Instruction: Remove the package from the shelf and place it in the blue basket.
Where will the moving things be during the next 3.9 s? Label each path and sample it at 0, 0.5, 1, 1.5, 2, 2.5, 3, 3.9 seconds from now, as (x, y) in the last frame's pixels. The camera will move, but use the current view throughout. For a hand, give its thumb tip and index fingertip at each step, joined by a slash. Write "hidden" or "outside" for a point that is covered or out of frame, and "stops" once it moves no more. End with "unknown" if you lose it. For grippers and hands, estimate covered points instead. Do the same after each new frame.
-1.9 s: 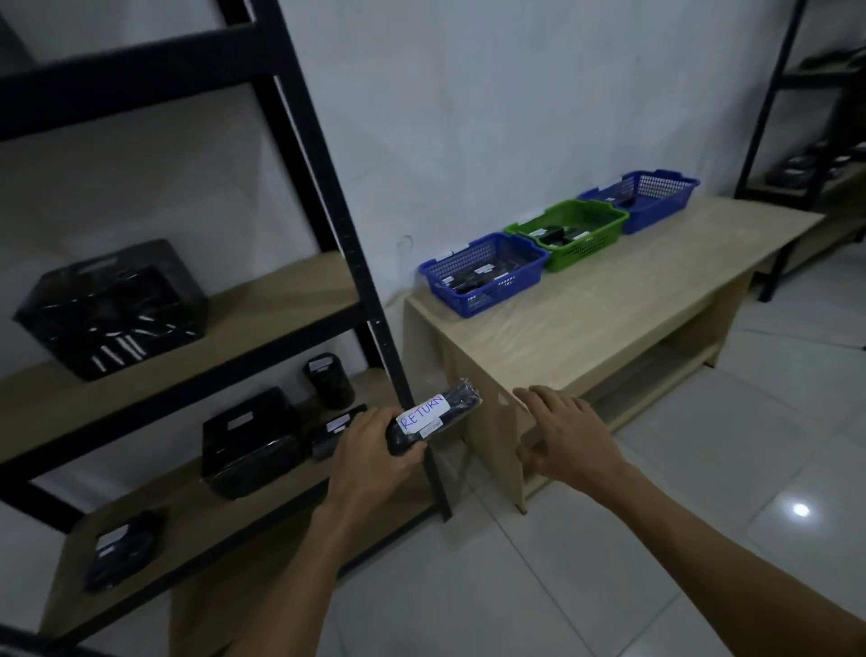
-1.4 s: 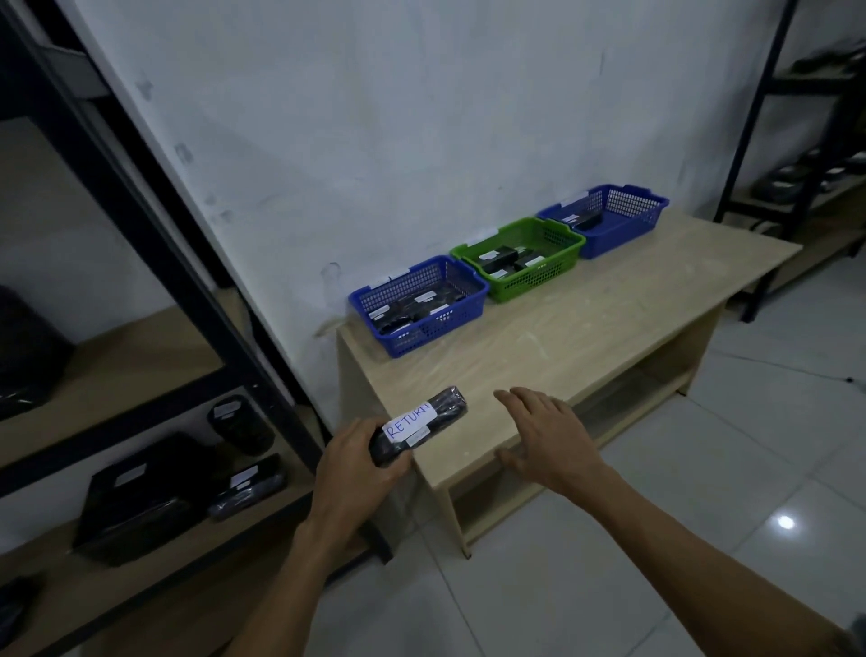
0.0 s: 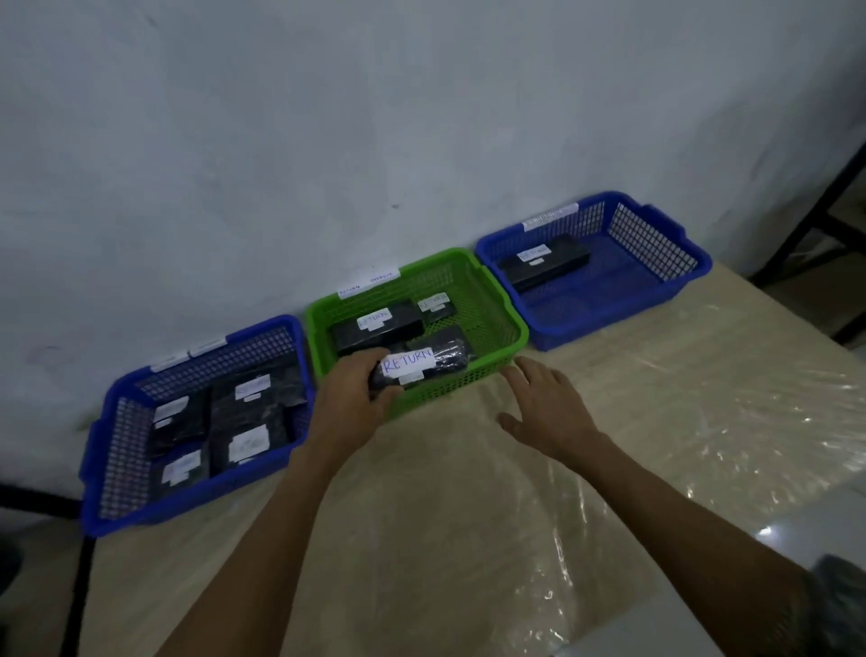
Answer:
slim black wrapped package with RETURN label: (422, 362) (451, 329) (475, 333) (484, 331) (484, 326) (478, 327) (478, 327) hidden
left hand: (401, 389)/(392, 358) (427, 334)/(427, 305) (450, 323)/(465, 307) (464, 318)/(472, 311) (464, 313)/(466, 290) (444, 351)/(429, 311) (304, 581)/(206, 524) outside
right hand: (495, 414)/(501, 364) (505, 335)/(517, 304) (509, 336)/(522, 319) (508, 335)/(522, 318) (505, 329)/(520, 317) (489, 364)/(495, 320) (362, 557)/(364, 458) outside

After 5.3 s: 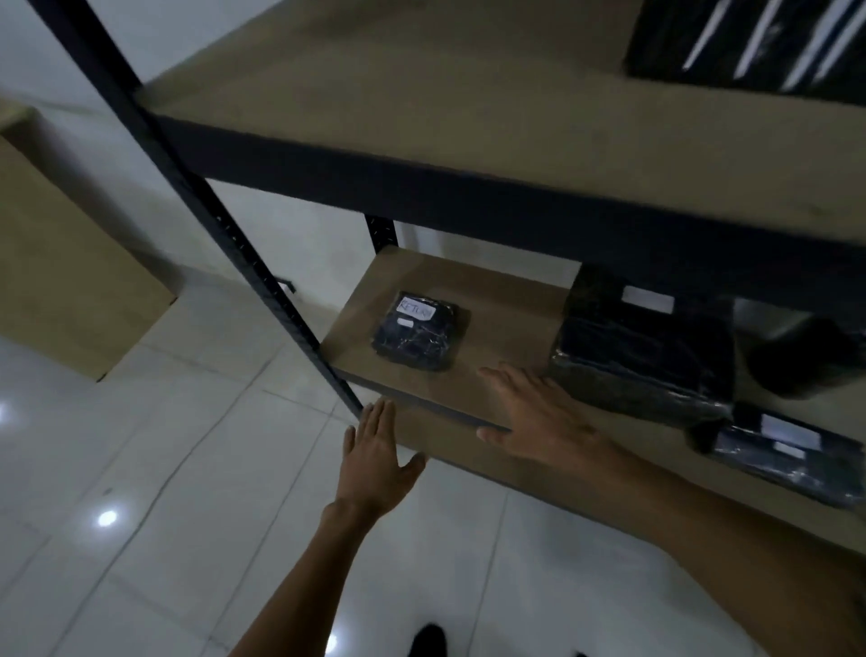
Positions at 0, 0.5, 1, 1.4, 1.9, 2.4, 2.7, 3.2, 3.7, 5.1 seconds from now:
flat square black wrapped package with RETURN label: (417, 329) (417, 329) (414, 344) (425, 350) (454, 383) (676, 585) outside hidden hidden hidden
left hand: (427, 442)/(385, 391) (397, 377)/(355, 338) (395, 382)/(359, 345) (398, 389)/(360, 345) (398, 400)/(367, 356) (508, 530)/(488, 435) outside unknown
right hand: (475, 426)/(479, 360) (411, 367)/(424, 311) (408, 339)/(432, 335) (404, 349)/(446, 331) (437, 392)/(480, 366) (673, 628)/(774, 570) unknown

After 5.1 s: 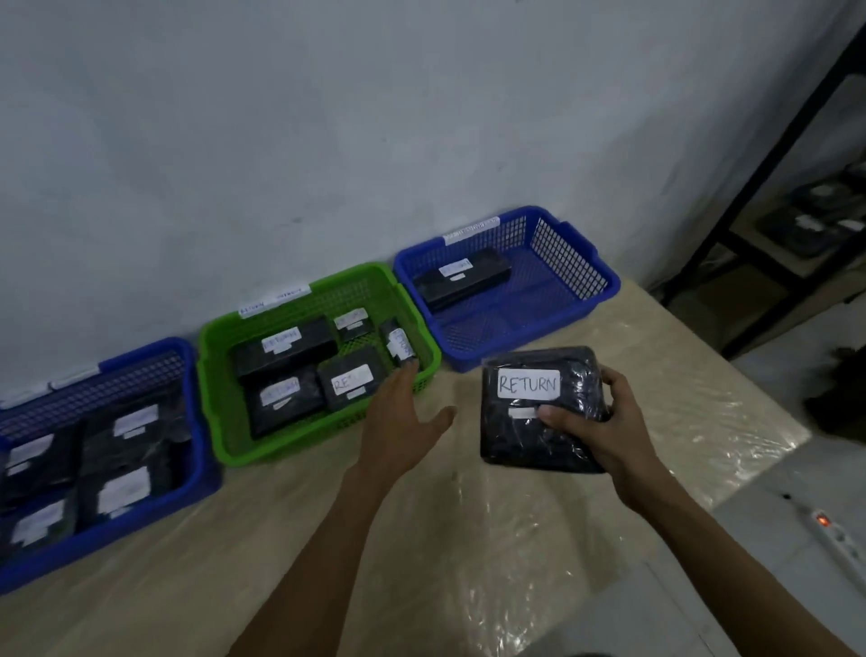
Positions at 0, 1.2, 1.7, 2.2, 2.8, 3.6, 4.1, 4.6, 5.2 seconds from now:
flat square black wrapped package with RETURN label: (543, 410) (468, 322) (471, 324) (467, 315) stops
left hand: (454, 406)/(415, 359) (496, 348)/(425, 313) (496, 348)/(425, 313) (473, 381)/(415, 360) outside outside outside outside outside
right hand: (540, 418)/(579, 370) (462, 314)/(477, 304) (472, 319)/(482, 304) (480, 348)/(472, 317) outside/(256, 621) outside outside outside outside

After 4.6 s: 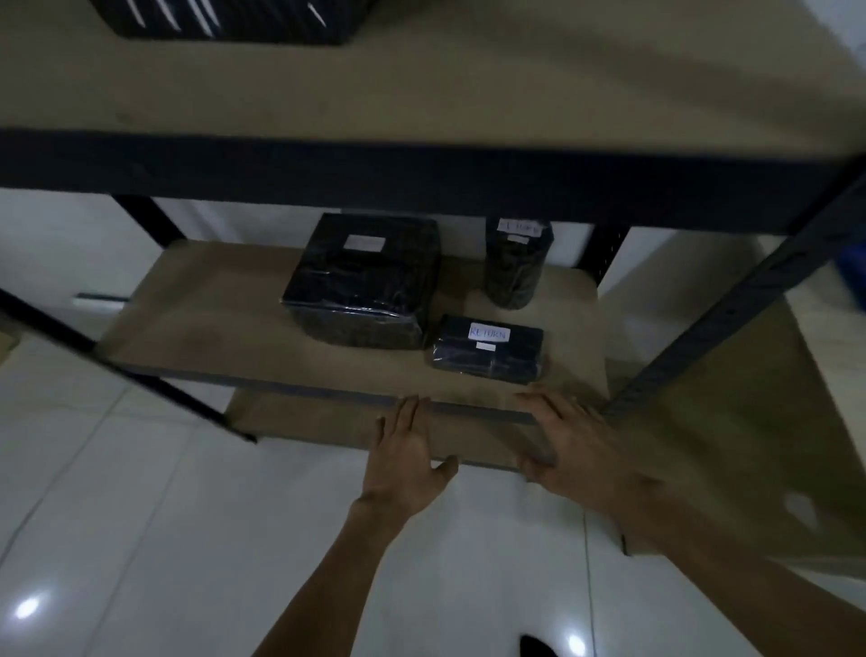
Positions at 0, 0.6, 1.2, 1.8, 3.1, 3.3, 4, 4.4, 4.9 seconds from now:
rectangular black wrapped box with RETURN label: (489, 348) (489, 348) (480, 348) (492, 390) hidden hidden outside outside outside
left hand: (459, 447)/(423, 386) (447, 406)/(424, 366) (446, 406)/(422, 370) (441, 415)/(422, 370) outside outside outside outside outside
right hand: (511, 454)/(511, 388) (490, 379)/(509, 310) (498, 384)/(521, 324) (507, 440)/(532, 370) unknown

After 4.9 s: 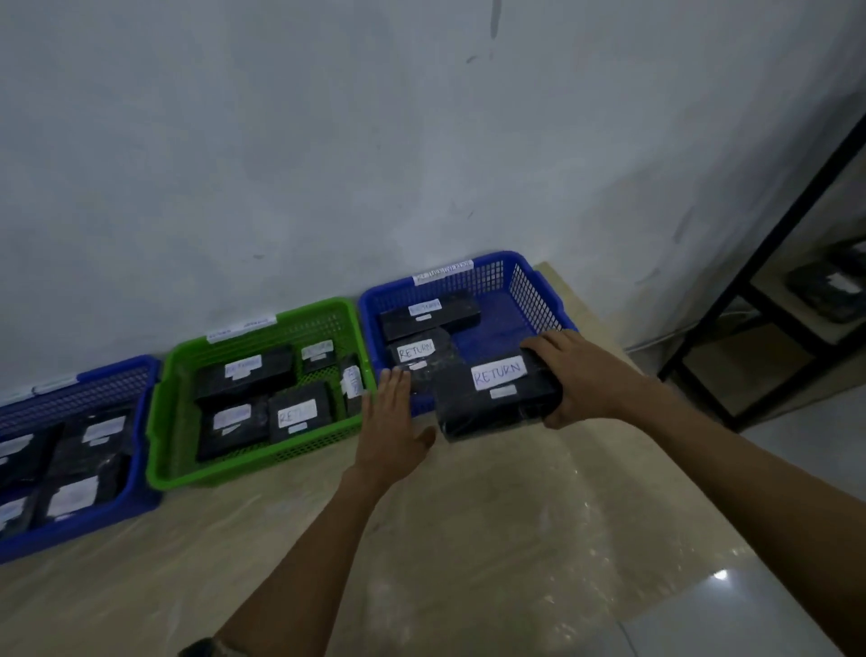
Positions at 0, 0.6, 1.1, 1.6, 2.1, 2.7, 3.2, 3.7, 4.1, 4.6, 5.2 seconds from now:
rectangular black wrapped box with RETURN label: (497, 392) (507, 302) (510, 298) (502, 306) (502, 307) (503, 308) (503, 308) (507, 313) (507, 313) (507, 313) hidden
left hand: (435, 424)/(402, 368) (495, 370)/(444, 337) (492, 373)/(443, 339) (492, 374)/(442, 339) (492, 373)/(445, 337) (492, 378)/(462, 386) (491, 381)/(463, 386) (474, 391)/(444, 356) (408, 506)/(346, 436) outside outside
right hand: (538, 424)/(518, 342) (519, 336)/(552, 293) (494, 324)/(524, 297) (485, 339)/(515, 309) (488, 346)/(515, 307) (495, 350)/(509, 308) (494, 352)/(508, 308) (496, 362)/(511, 326) (448, 452)/(463, 389) outside/(169, 617) outside

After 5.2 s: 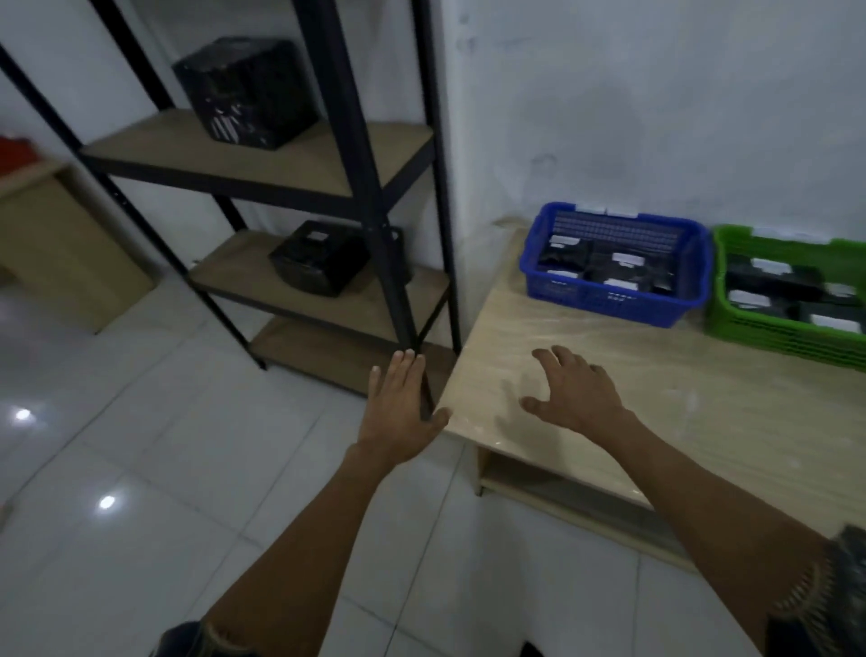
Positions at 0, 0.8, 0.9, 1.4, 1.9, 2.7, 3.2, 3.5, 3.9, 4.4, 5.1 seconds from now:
black wrapped cylinder with RETURN label: (398, 255) (398, 255) (398, 255) (398, 255) (398, 255) (392, 255) (375, 274) (365, 301) (342, 328) (401, 416) (684, 477)
left hand: (451, 406)/(418, 352) (311, 348)/(300, 313) (309, 340)/(298, 309) (342, 333)/(337, 303) (355, 330)/(355, 315) (356, 330)/(355, 315) (356, 332)/(352, 303) (344, 339)/(344, 309) (330, 352)/(334, 318) (368, 416)/(374, 360) (600, 437)/(613, 370)
right hand: (518, 398)/(536, 348) (333, 345)/(356, 309) (326, 337)/(348, 304) (335, 320)/(348, 297) (367, 287)/(378, 277) (372, 254)/(399, 231) (355, 279)/(381, 248) (343, 304)/(370, 270) (317, 332)/(353, 291) (362, 428)/(425, 365) (647, 480)/(766, 417)

